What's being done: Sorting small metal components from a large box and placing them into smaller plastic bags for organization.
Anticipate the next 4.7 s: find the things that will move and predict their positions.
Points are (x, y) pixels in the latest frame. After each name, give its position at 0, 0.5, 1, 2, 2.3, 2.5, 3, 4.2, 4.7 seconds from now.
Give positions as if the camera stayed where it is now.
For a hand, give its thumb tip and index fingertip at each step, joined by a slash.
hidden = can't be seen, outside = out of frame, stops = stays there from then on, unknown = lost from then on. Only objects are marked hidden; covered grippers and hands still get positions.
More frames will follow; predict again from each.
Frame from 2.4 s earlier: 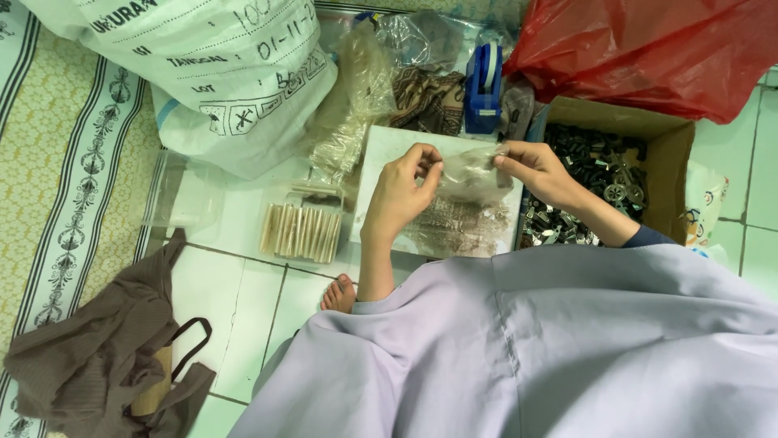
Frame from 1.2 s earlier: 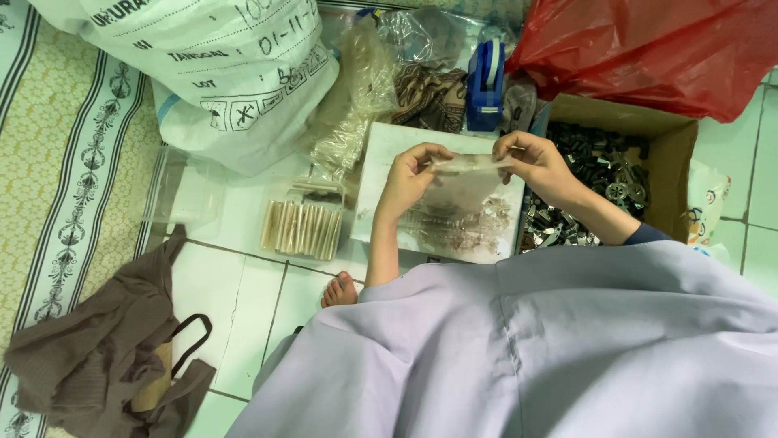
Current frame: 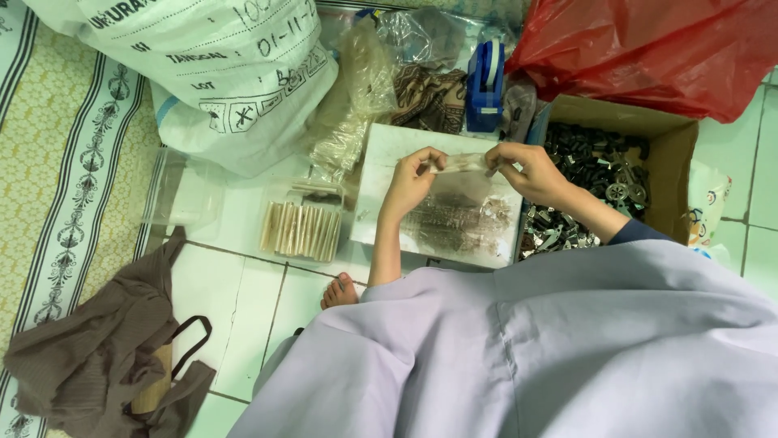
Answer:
left hand: (434, 171)/(444, 169) (450, 175)/(446, 160) (441, 165)/(449, 163) (465, 180)/(466, 172) (466, 175)/(464, 172) (464, 173)/(465, 172) (460, 169)/(462, 179) (430, 147)/(435, 154) (440, 150)/(446, 157)
right hand: (498, 162)/(488, 166) (496, 169)/(487, 150) (500, 164)/(490, 164) (478, 177)/(474, 165) (476, 170)/(477, 171) (475, 167)/(478, 170) (475, 164)/(479, 167) (483, 212)/(481, 204) (509, 190)/(506, 187)

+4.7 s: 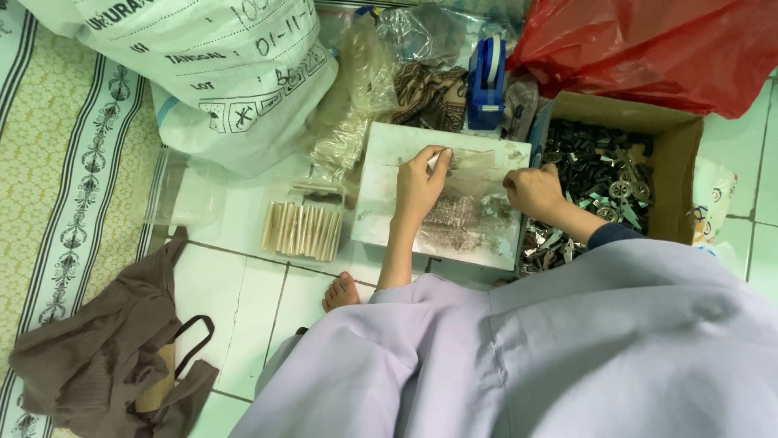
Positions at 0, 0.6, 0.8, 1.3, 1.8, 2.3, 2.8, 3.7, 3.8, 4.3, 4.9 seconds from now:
left hand: (445, 149)/(451, 157) (447, 149)/(451, 157) (449, 149)/(453, 156) (458, 170)/(461, 151) (444, 168)/(460, 162) (458, 172)/(461, 161) (447, 167)/(453, 158) (462, 170)/(459, 161) (461, 171)/(457, 168) (461, 174)/(462, 169) (466, 168)/(467, 161)
right hand: (514, 189)/(510, 187) (502, 195)/(503, 191) (495, 184)/(495, 164) (491, 165)/(489, 154) (500, 161)/(493, 160) (494, 169)/(488, 157) (489, 171)/(485, 150) (494, 169)/(476, 160) (496, 169)/(478, 159) (486, 184)/(485, 146) (492, 170)/(485, 160)

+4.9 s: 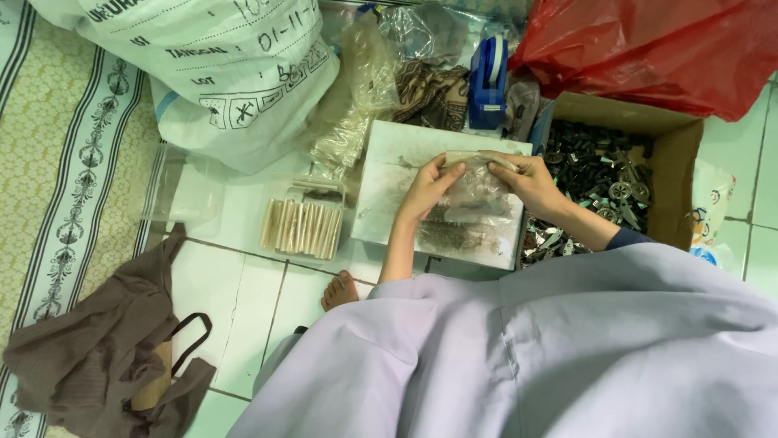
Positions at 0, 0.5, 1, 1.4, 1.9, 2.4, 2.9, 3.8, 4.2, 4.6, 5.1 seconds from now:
small translucent plastic bag: (474, 174) (466, 181) (468, 180) (470, 189) (451, 188) (453, 178) (462, 175) (475, 166) (463, 171) (464, 171) (459, 153)
left hand: (464, 166)/(465, 159) (459, 165)/(459, 171) (456, 165)/(462, 162) (463, 173)/(466, 168) (440, 215)/(427, 183) (431, 193)/(414, 171) (437, 209)/(423, 182) (431, 201)/(420, 175) (431, 193)/(417, 175) (430, 194)/(416, 175) (455, 207)/(427, 190)
right hand: (489, 168)/(483, 159) (498, 174)/(474, 161) (494, 183)/(471, 161) (481, 182)/(475, 173) (457, 205)/(462, 175) (469, 160)/(468, 135) (428, 201)/(417, 177) (427, 197)/(418, 172) (455, 175)/(453, 145) (488, 139)/(507, 109) (474, 129)/(474, 118)

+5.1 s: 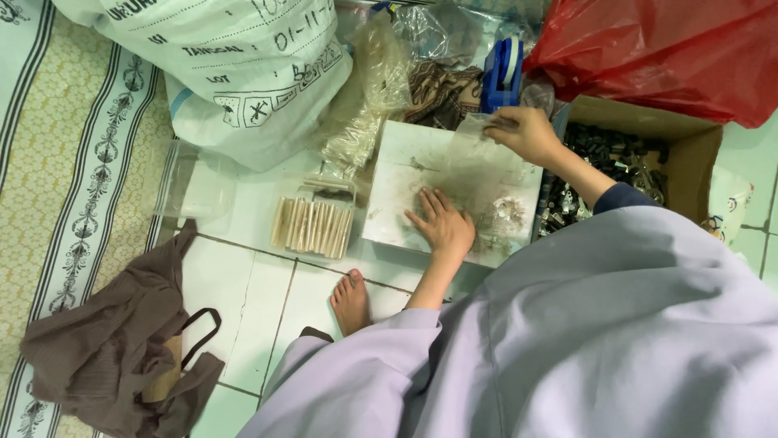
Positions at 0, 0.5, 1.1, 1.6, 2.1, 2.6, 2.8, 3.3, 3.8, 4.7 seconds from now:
small translucent plastic bag: (470, 158) (471, 157) (470, 173) (470, 169) (472, 175) (472, 173) (470, 173) (466, 181) (466, 183) (473, 182)
left hand: (465, 212)/(437, 194) (454, 161)/(451, 141) (436, 156)/(449, 159) (451, 164)/(443, 136) (444, 170)/(447, 172) (450, 171)/(453, 157) (446, 167)/(449, 157) (448, 180)/(450, 171) (448, 174)/(451, 163) (451, 180)/(454, 167)
right hand: (487, 135)/(487, 124) (485, 153)/(489, 129) (507, 169)/(495, 172) (499, 174)/(494, 153) (507, 174)/(493, 173) (496, 178)/(491, 165) (497, 179)/(494, 169) (494, 191)/(486, 184) (495, 193)/(489, 183) (490, 191)/(491, 177)

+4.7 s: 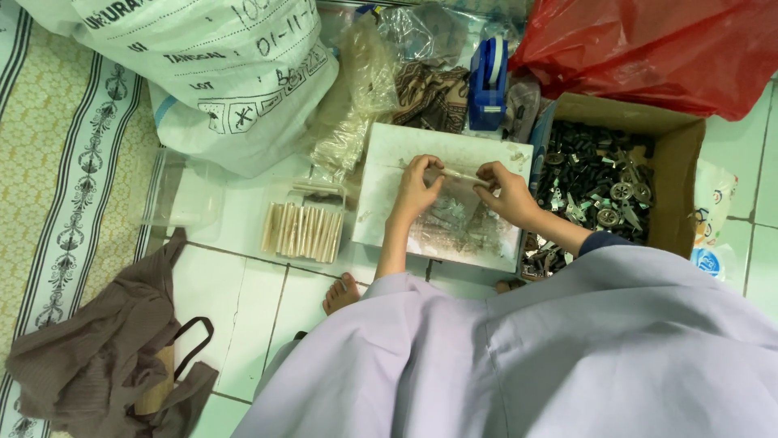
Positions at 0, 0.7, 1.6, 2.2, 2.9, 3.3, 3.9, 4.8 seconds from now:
small translucent plastic bag: (462, 180) (455, 184) (462, 178) (461, 169) (455, 159) (468, 179) stops
left hand: (441, 179)/(442, 166) (440, 182)/(447, 169) (450, 179)/(449, 175) (453, 172)/(453, 163) (448, 161)/(446, 152) (466, 186)/(464, 174) (473, 192)/(469, 182) (470, 190)/(467, 180)
right hand: (480, 189)/(480, 174) (473, 201)/(471, 186) (472, 184)/(471, 175) (479, 166)/(468, 159) (515, 110)/(517, 109) (503, 120)/(504, 120) (504, 124)/(508, 126) (492, 146)/(498, 147)

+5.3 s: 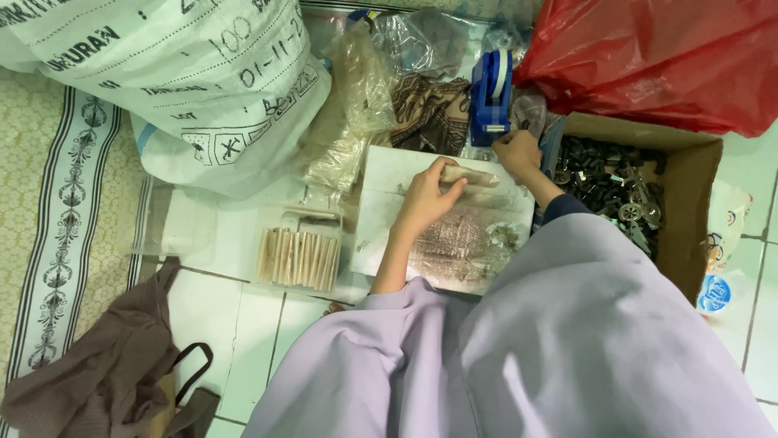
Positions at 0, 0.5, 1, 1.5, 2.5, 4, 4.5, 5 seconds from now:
small translucent plastic bag: (469, 178) (444, 164) (448, 166) (456, 168) (439, 177) (302, 215) stops
left hand: (465, 185)/(457, 171) (436, 165)/(435, 165) (445, 172)/(442, 175) (453, 173)/(452, 180) (442, 187)/(434, 173) (294, 218)/(293, 209) (297, 216)/(295, 201) (392, 165)/(379, 142)
right hand: (498, 146)/(500, 146) (476, 173)/(475, 166) (462, 184)/(461, 177) (457, 177)/(464, 179) (441, 183)/(443, 164) (326, 219)/(325, 210) (326, 213)/(326, 200) (402, 129)/(409, 119)

